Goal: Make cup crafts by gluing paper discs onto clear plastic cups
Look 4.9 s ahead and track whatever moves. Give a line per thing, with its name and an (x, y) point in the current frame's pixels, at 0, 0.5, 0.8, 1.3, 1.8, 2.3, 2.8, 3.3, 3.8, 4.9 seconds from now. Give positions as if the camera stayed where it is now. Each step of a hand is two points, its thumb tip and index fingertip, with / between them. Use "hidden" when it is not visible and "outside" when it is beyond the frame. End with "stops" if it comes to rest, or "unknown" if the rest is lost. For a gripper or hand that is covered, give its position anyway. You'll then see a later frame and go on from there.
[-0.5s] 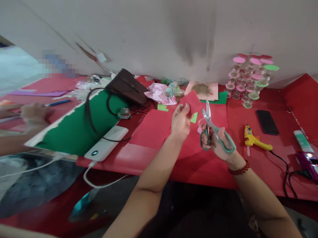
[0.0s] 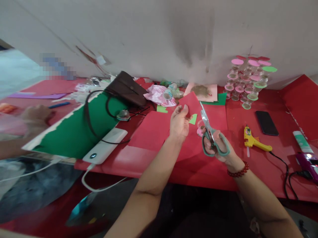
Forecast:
scissors with grey-green handles: (210, 132) (209, 131) (203, 132) (207, 129) (230, 123) (233, 122) (221, 126) (217, 127) stops
small red paper piece: (190, 104) (187, 103) (185, 104) (189, 105) (199, 109) (203, 112) (184, 114) (179, 120) stops
clear plastic cup craft with pink base: (201, 128) (201, 128) (201, 128) (201, 128) (201, 128) (201, 128) (201, 128) (201, 128) (204, 129) (201, 119)
yellow hot glue gun: (252, 140) (252, 140) (252, 140) (252, 140) (252, 140) (252, 140) (252, 140) (252, 140) (251, 139) (231, 122)
left hand: (189, 105)/(181, 109) (184, 105)/(179, 108) (183, 104)/(179, 107) (189, 105)/(183, 108) (198, 109)/(190, 111) (202, 110)/(194, 113) (181, 116)/(177, 116) (180, 117)/(179, 115) (199, 135)/(199, 126) (204, 124)/(200, 118)
right hand: (216, 132)/(204, 135) (216, 130)/(203, 135) (213, 131)/(200, 136) (216, 128)/(201, 134) (231, 122)/(209, 129) (230, 120)/(211, 127) (217, 123)/(221, 120) (217, 129)/(219, 124) (259, 144)/(255, 138) (227, 126)/(223, 129)

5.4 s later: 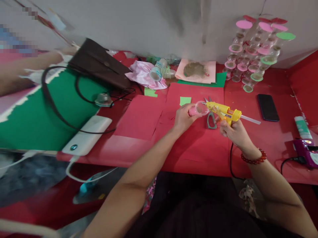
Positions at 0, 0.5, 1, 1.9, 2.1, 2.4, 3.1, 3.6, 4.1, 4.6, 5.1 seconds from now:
clear plastic cup craft with pink base: (199, 109) (200, 110) (200, 111) (198, 109) (198, 109) (197, 108) (196, 106) (194, 105) (194, 105) stops
yellow hot glue gun: (225, 112) (222, 113) (221, 113) (219, 115) (219, 115) (218, 116) (217, 116) (218, 117) (218, 116) (219, 115) (220, 114)
left hand: (199, 115)/(198, 108) (201, 116)/(198, 108) (203, 115)/(199, 108) (200, 115)/(197, 107) (200, 114)/(196, 107) (198, 114)/(195, 106) (197, 112)/(194, 105) (196, 110)/(192, 103) (194, 109)/(191, 103) (194, 109)/(189, 101) (193, 108)/(189, 101)
right hand: (220, 118)/(217, 122) (218, 116)/(217, 123) (217, 117)/(217, 124) (214, 120)/(217, 125) (213, 120)/(217, 125) (212, 121)/(217, 125) (210, 123)/(214, 124) (209, 124)/(212, 121) (209, 124)/(213, 122) (211, 122)/(215, 123) (212, 122)/(214, 120)

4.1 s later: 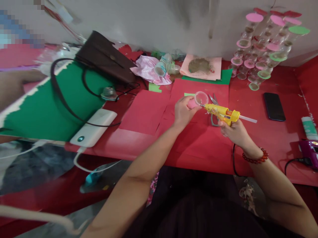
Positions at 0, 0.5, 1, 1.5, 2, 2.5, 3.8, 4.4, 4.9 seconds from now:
clear plastic cup craft with pink base: (199, 100) (198, 99) (197, 99) (197, 99) (197, 99) (198, 100) (204, 105) stops
yellow hot glue gun: (224, 113) (225, 112) (226, 111) (227, 111) (228, 110) (230, 109) (232, 108) (229, 110) (229, 110)
left hand: (198, 106)/(196, 99) (198, 106)/(194, 98) (197, 105)/(193, 98) (197, 105)/(193, 98) (197, 105)/(193, 98) (197, 106)/(194, 98) (201, 110)/(201, 102) stops
right hand: (214, 120)/(218, 120) (216, 119)/(220, 120) (217, 119)/(218, 117) (218, 118)/(221, 118) (219, 116)/(221, 117) (221, 115)/(223, 117) (222, 113)/(225, 118) (219, 117)/(221, 118) (219, 117)/(219, 117)

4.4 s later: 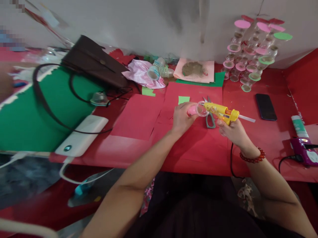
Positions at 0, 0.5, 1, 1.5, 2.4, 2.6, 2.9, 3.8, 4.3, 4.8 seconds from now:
left hand: (197, 114)/(197, 106) (196, 114)/(197, 106) (201, 112)/(197, 105) (201, 112)/(196, 105) (195, 112)/(194, 103) stops
right hand: (213, 119)/(215, 120) (213, 120)/(214, 119) (215, 117)/(214, 117) (215, 116)/(216, 117) (217, 115)/(219, 119) (216, 115)/(219, 119) (216, 116)/(221, 121) (221, 115)/(221, 121) (217, 115)/(222, 120) (218, 115)/(224, 120)

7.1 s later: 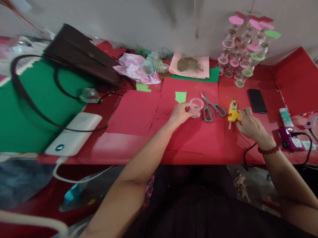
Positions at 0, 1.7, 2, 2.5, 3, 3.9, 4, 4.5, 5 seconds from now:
small red paper piece: (166, 101) hidden (165, 89) (180, 94) (196, 102) (197, 104) (196, 105) (198, 102) (200, 106)
clear plastic cup craft with pink base: (196, 107) (196, 116) stops
yellow hot glue gun: (234, 114) (241, 121) stops
right hand: (238, 120)/(237, 115) (191, 140)/(184, 140) (191, 145)/(186, 145) (208, 115)/(205, 111) (206, 102)/(206, 104) (222, 98)/(218, 97) (224, 98)/(219, 97) (230, 98)/(223, 97) (236, 98)/(228, 96)

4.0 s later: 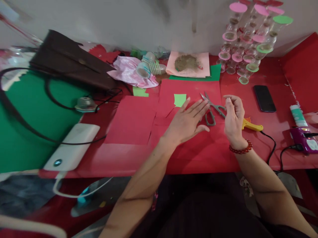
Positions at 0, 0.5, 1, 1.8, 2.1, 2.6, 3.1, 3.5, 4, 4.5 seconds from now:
small red paper piece: (197, 110) (199, 107) (201, 110) (197, 111) (196, 111) (195, 109) (196, 102) (204, 100) (204, 105) (205, 107)
clear plastic cup craft with pink base: (198, 120) (198, 120) (198, 120) (198, 120) (198, 120) (196, 119) (199, 115) (202, 112) (202, 118) (203, 119)
left hand: (211, 129)/(214, 104) (206, 120)/(206, 90) (222, 112)/(222, 90) (197, 124)/(196, 103) (190, 120)/(197, 112) (194, 120)/(186, 103) (204, 113)/(199, 109) (205, 116)/(204, 108) (204, 119)/(205, 114) (202, 119)/(203, 113)
right hand: (229, 100)/(223, 98) (235, 100)/(227, 98) (242, 99)/(232, 96) (198, 121)/(193, 106) (203, 118)/(193, 112) (203, 117)/(201, 112) (221, 105)/(217, 107) (218, 109)/(217, 96) (218, 108)/(209, 110) (218, 107)/(213, 107)

